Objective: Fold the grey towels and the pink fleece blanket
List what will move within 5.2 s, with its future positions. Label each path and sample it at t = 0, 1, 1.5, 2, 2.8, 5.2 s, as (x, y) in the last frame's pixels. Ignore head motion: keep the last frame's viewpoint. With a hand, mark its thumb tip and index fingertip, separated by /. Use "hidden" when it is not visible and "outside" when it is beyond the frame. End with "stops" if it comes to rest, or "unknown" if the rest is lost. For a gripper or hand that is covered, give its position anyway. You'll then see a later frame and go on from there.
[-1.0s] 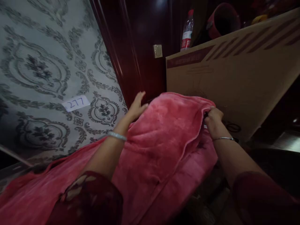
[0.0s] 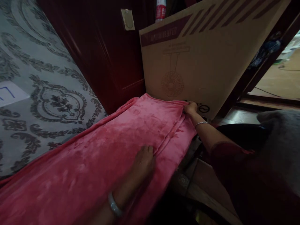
pink fleece blanket: (101, 164) (98, 167) (90, 178) (90, 174) (91, 176) hidden
left hand: (152, 156)/(152, 154) (138, 162)/(139, 149) (134, 191)/(142, 184) unknown
right hand: (183, 104)/(183, 104) (191, 107)/(189, 101) (187, 110)/(188, 110) (189, 112)/(190, 111) (155, 127)/(155, 119) unknown

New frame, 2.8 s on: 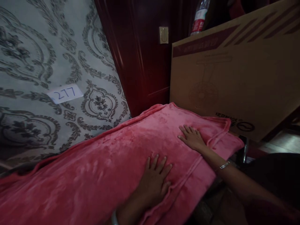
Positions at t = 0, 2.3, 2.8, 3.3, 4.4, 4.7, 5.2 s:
pink fleece blanket: (115, 170) hidden (136, 159) (137, 149) (137, 149) (137, 150) (131, 156)
left hand: (168, 184)/(173, 165) (128, 139)/(126, 133) (129, 142)/(128, 135) (129, 140)/(127, 130) (130, 141)/(128, 133) (130, 139)/(129, 133) (160, 166)/(164, 155)

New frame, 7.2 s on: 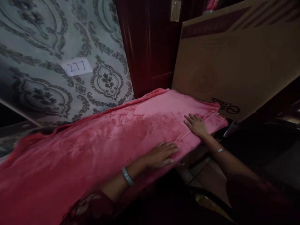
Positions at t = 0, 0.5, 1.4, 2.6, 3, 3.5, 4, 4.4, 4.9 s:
pink fleece blanket: (105, 147) (108, 159) (106, 167) (106, 167) (106, 167) (116, 155) (122, 155) stops
left hand: (173, 162)/(180, 150) (148, 161)/(149, 160) (119, 143)/(116, 132) (143, 173)/(146, 155) (142, 168)/(140, 151) (143, 169)/(149, 161) (117, 156)/(118, 146) (93, 147)/(87, 141) (94, 147)/(88, 141)
right hand: (184, 122)/(184, 117) (185, 133)/(180, 127) (147, 127)/(144, 118) (180, 115)/(183, 111) (162, 134)/(158, 127) (167, 148)/(156, 147) (143, 141)/(138, 136) (93, 147)/(91, 138) (149, 112)/(151, 108)

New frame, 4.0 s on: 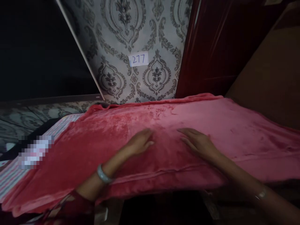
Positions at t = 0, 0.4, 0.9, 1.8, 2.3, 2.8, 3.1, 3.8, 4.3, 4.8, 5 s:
pink fleece blanket: (150, 144) (150, 144) (150, 144) (150, 144) (150, 144) (150, 144) (150, 144) (150, 144) (157, 143) (148, 143) (144, 140)
left hand: (152, 141)/(154, 133) (131, 126)/(128, 119) (132, 126)/(128, 120) (130, 124)/(127, 118) (128, 127)/(127, 120) (131, 122)/(127, 118) (142, 126)/(141, 121) (170, 182)/(174, 163) (165, 176)/(163, 170) (163, 167)/(163, 166) (160, 162)/(164, 166)
right hand: (182, 138)/(176, 131) (132, 126)/(132, 118) (190, 113)/(192, 110) (183, 107)/(182, 103) (215, 104)/(217, 102) (250, 121)/(254, 119) (202, 129)/(199, 121) unknown

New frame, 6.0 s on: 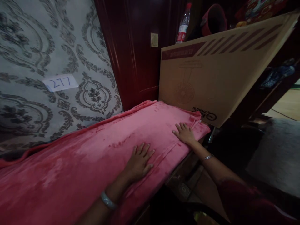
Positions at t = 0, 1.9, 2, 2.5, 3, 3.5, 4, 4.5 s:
left hand: (152, 163)/(154, 150) (36, 193)/(31, 186) (31, 196)/(28, 186) (32, 197)/(34, 187) (34, 193)/(36, 184) (32, 194)/(40, 185) (28, 194)/(37, 186) (105, 198)/(113, 178)
right hand: (174, 131)/(176, 125) (123, 149)/(121, 138) (97, 165)/(94, 154) (55, 177)/(58, 166) (121, 131)/(125, 125) (82, 201)/(80, 181) (156, 138)/(156, 131) (143, 155)/(142, 144)

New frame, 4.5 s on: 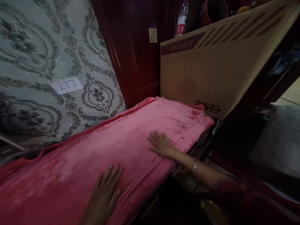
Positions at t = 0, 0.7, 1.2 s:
pink fleece blanket: (108, 157) (108, 160) (112, 153)
left hand: (116, 189)/(122, 171) (133, 173)/(141, 167) (138, 175)/(140, 181)
right hand: (149, 150)/(147, 139) (173, 138)/(168, 136) (176, 137)/(172, 138)

